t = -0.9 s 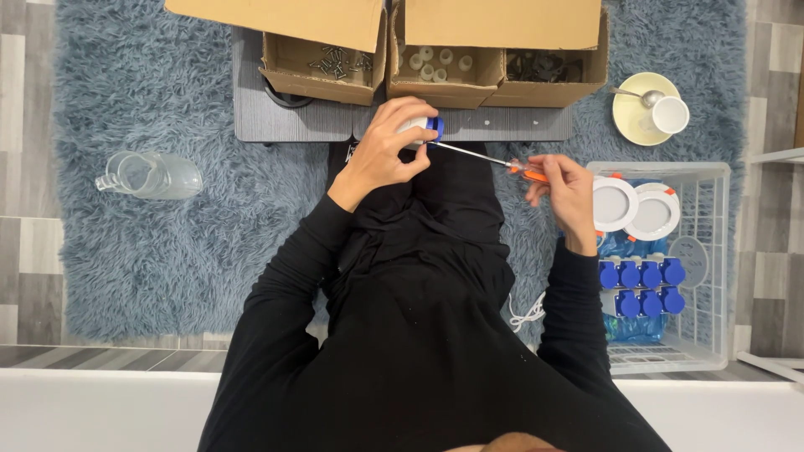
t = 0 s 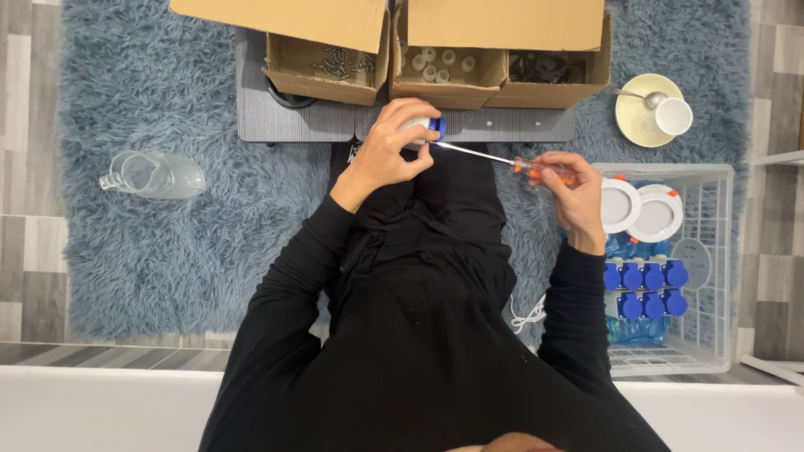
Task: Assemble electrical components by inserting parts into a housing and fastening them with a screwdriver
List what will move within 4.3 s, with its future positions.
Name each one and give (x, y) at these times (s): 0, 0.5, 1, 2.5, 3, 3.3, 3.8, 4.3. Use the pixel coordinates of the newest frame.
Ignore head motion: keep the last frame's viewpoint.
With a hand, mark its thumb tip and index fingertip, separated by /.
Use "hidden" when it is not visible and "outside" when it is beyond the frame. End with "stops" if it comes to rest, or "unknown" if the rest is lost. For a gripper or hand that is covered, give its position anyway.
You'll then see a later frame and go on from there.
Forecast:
orange-handled screwdriver: (519, 164) (519, 164) (517, 167) (540, 165) (534, 159) (533, 156) (529, 166) (525, 166)
left hand: (426, 144)/(436, 140) (426, 145)/(436, 140) (426, 146)/(435, 140) (330, 56)/(323, 62) (432, 152)/(432, 110) (429, 151)/(435, 112) (435, 151)/(433, 144) (437, 151)/(435, 142)
right hand: (545, 168)/(547, 157) (544, 164)/(543, 156) (542, 164)/(536, 158) (563, 178)/(563, 166) (566, 171)/(564, 159) (574, 163)/(569, 152) (573, 166)/(566, 158) (567, 163)/(557, 159)

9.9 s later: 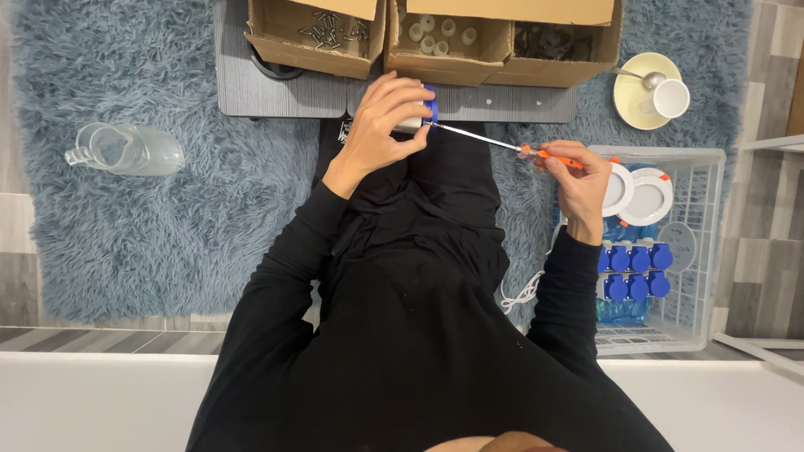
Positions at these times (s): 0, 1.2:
orange-handled screwdriver: (525, 151) (477, 184)
left hand: (427, 127)/(430, 119) (363, 45)/(362, 48)
right hand: (548, 162)/(551, 153) (500, 191)/(500, 182)

